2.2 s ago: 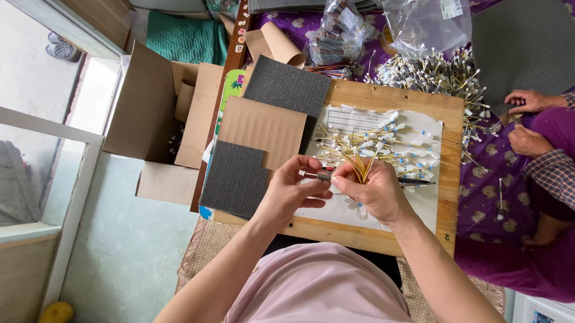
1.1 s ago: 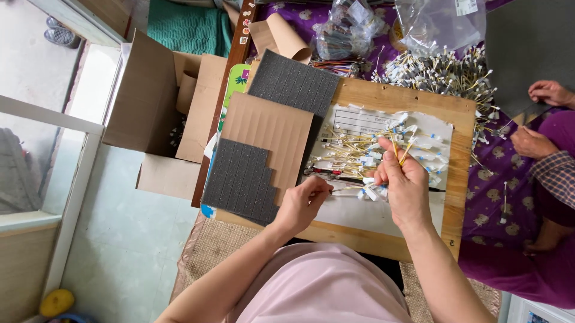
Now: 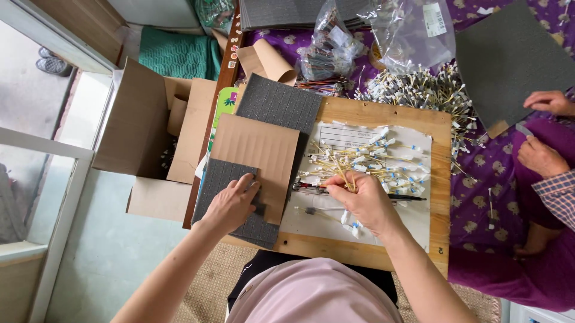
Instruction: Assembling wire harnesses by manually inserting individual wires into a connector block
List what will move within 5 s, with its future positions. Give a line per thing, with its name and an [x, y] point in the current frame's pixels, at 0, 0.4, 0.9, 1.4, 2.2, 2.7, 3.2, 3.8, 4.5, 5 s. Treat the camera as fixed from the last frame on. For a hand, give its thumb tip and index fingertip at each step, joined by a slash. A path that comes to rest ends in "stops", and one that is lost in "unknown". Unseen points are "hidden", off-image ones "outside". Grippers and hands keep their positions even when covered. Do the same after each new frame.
small bunch of yellow wires: [349, 186] [357, 192] [349, 187] [343, 182] [331, 183] [340, 183] [350, 181] [357, 192] [384, 184] [353, 187]
yellow wire with white connectors: hidden hidden hidden hidden [313, 180] [318, 185] [318, 184] [323, 186] [338, 205] [355, 242]
small grey foam strip: hidden hidden hidden [259, 187] [288, 188] [312, 190] [315, 185] [318, 186] [331, 217] [340, 238]
left hand: [251, 209]/[257, 185] [250, 206]/[257, 186] [252, 205]/[256, 190] [258, 195]/[256, 188] [285, 195]/[280, 191] [310, 195]/[304, 198] [293, 183]/[319, 193] [303, 177]/[313, 170] [314, 200]/[316, 191] [248, 183]/[257, 164]
right hand: [329, 188]/[326, 183] [335, 189]/[331, 191] [329, 187]/[328, 190] [322, 183]/[327, 191] [314, 189]/[315, 182] [321, 189]/[322, 188] [325, 190]/[325, 186] [331, 198]/[330, 194] [378, 155]/[362, 154] [329, 177]/[324, 173]

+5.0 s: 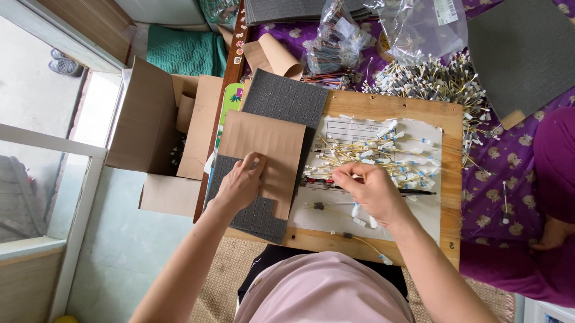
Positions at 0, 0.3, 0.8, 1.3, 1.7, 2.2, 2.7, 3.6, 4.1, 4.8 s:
small bunch of yellow wires: [359, 184] [341, 177] [340, 180] [343, 179] [344, 183] [345, 185] [346, 192] [360, 192] [410, 191] [344, 174]
yellow wire with white connectors: hidden [314, 172] [317, 179] [319, 180] [322, 182] [320, 183] [320, 193] [328, 192] [348, 203] [330, 205]
small grey foam strip: hidden hidden [261, 169] [317, 189] [318, 185] [317, 189] [316, 194] [326, 193] [322, 198] [316, 205]
left hand: [254, 180]/[263, 161] [258, 182]/[257, 174] [264, 185]/[256, 173] [312, 195]/[309, 192] [318, 187]/[314, 192] [296, 175]/[327, 193] [321, 205]/[319, 184] [324, 205]/[325, 166] [327, 208]/[329, 207] [249, 185]/[252, 169]
right hand: [334, 174]/[329, 169] [320, 180]/[319, 175] [321, 184]/[324, 184] [322, 180]/[325, 180] [325, 185]/[325, 179] [324, 184]/[328, 184] [323, 196]/[327, 198] [338, 195]/[341, 200] [396, 174]/[384, 169] [326, 179]/[323, 177]

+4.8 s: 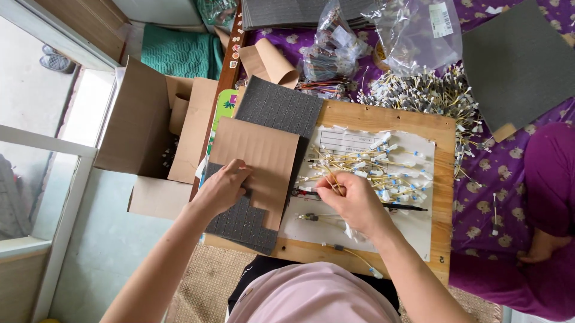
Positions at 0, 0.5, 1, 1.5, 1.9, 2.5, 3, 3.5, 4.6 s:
small bunch of yellow wires: [340, 188] [328, 188] [333, 192] [335, 192] [336, 192] [344, 200] [345, 202] [380, 182] [331, 195]
yellow wire with white connectors: hidden [308, 186] [310, 191] [314, 193] [317, 193] [316, 202] [316, 196] [328, 213] [322, 214]
small grey foam strip: hidden [241, 191] [280, 192] [311, 196] [313, 196] [313, 204] [312, 196] hidden [307, 212]
left hand: [243, 194]/[246, 178] [243, 195]/[234, 184] [275, 202]/[266, 182] [311, 201]/[307, 204] [314, 196]/[308, 204] [313, 211]/[316, 196] [297, 191]/[303, 172] [312, 211]/[311, 204] [234, 187]/[224, 187]
right hand: [321, 192]/[319, 191] [310, 187]/[301, 183] [319, 200]/[316, 194] [320, 201]/[320, 193] [321, 199]/[322, 197] [323, 205]/[324, 204] [324, 204]/[326, 206] [371, 160]/[356, 159] [315, 197]/[310, 186]

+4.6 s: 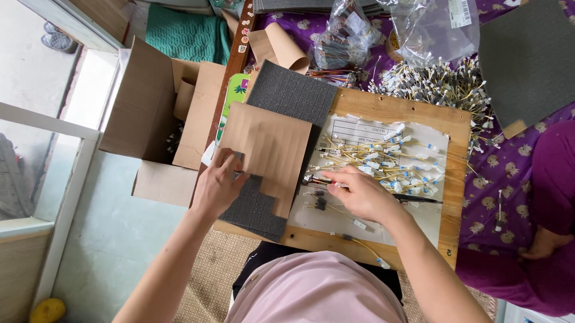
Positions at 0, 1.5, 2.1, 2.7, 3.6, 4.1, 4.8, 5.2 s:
yellow wire with white connectors: [323, 181] [325, 182] [325, 182] [324, 184] [329, 189] [330, 195] [343, 203] [340, 204]
yellow wire with white connectors: hidden hidden hidden hidden [368, 207] [366, 197] [399, 179] [331, 174]
small grey foam strip: [239, 165] [324, 190] [321, 187] [321, 186] [326, 188] [328, 194] hidden hidden
left hand: [246, 175]/[236, 174] [322, 197]/[315, 197] [324, 193]/[317, 196] [324, 184]/[316, 193] [331, 198]/[327, 170] [330, 206]/[334, 166] [325, 202]/[329, 196] [322, 185]/[322, 179]
right hand: [330, 187]/[324, 176] [340, 189]/[326, 182] [338, 193]/[329, 181] [335, 194]/[327, 181] [339, 198]/[337, 196] [336, 200]/[337, 201] [384, 158]/[363, 168] [325, 191]/[316, 178]

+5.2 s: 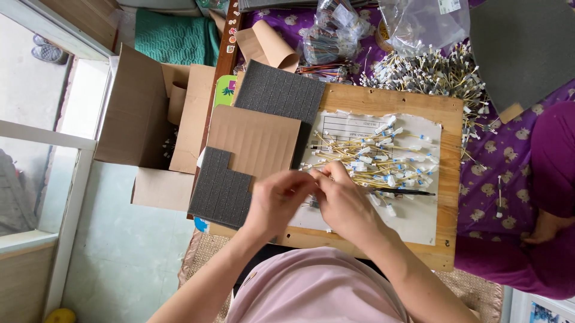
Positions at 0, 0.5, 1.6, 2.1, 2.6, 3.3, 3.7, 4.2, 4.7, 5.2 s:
yellow wire with white connectors: [322, 173] [320, 180] [319, 181] [320, 182] [324, 188] [332, 187] [333, 199] [333, 203] stops
small grey foam strip: hidden hidden [311, 193] [314, 186] [321, 179] [330, 187] [332, 198] [323, 200] [315, 201] [317, 201]
bunch of yellow wires with white connectors: hidden hidden hidden hidden hidden [365, 150] [365, 150] [365, 150] [362, 147] [371, 123]
left hand: [313, 185]/[313, 179] [237, 160]/[244, 144] [309, 198]/[306, 195] [314, 186]/[309, 192] [286, 171]/[319, 184] [312, 185]/[321, 166] [334, 211]/[330, 167] [340, 209]/[342, 194] [320, 203]/[323, 191] [293, 193]/[297, 184]
right hand: [318, 190]/[308, 177] [321, 182]/[316, 165] [327, 191]/[319, 180] [326, 190]/[319, 179] [333, 192]/[333, 196] [340, 200]/[337, 201] [341, 202]/[342, 206] [337, 207]/[330, 209] [341, 171]/[343, 147] [371, 122]/[370, 136]

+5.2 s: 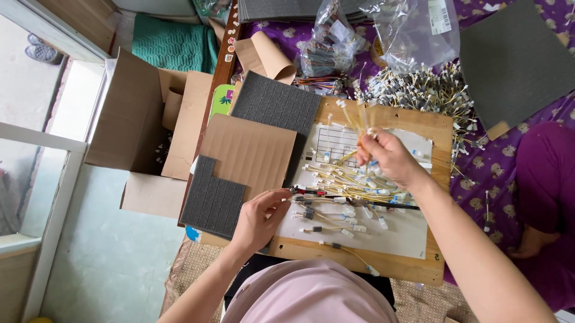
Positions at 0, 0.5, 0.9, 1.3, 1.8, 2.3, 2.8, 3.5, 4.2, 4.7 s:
brown backing sheet with grey foam strips: [238, 179] [238, 179] [238, 179] [238, 179] [238, 179] [238, 179] [238, 179] [231, 195] [242, 189] [240, 189]
dark grey foam sheet: [275, 104] [275, 104] [275, 104] [275, 104] [275, 104] [275, 104] [275, 104] [237, 111] [270, 110] [270, 110]
bunch of yellow wires with white connectors: [364, 139] [353, 141] [348, 143] [329, 138] [267, 125] [314, 120] [321, 131] [339, 152] [370, 187] [377, 189]
left hand: [287, 204]/[291, 196] [282, 204]/[287, 200] [331, 169]/[313, 132] [329, 114]/[336, 135] [288, 88]/[280, 104] [308, 89]/[315, 114] [337, 102]/[350, 98] [259, 170]/[257, 143] [258, 168]/[261, 153] [241, 188]/[243, 170]
right hand: [364, 137]/[363, 151] [343, 144]/[339, 150] [329, 138]/[325, 139] [317, 168]/[311, 151] [334, 142]/[324, 143] [343, 117]/[315, 138] [353, 115]/[318, 130] [331, 155]/[326, 157] [348, 183]/[347, 195] [346, 187]/[349, 204]

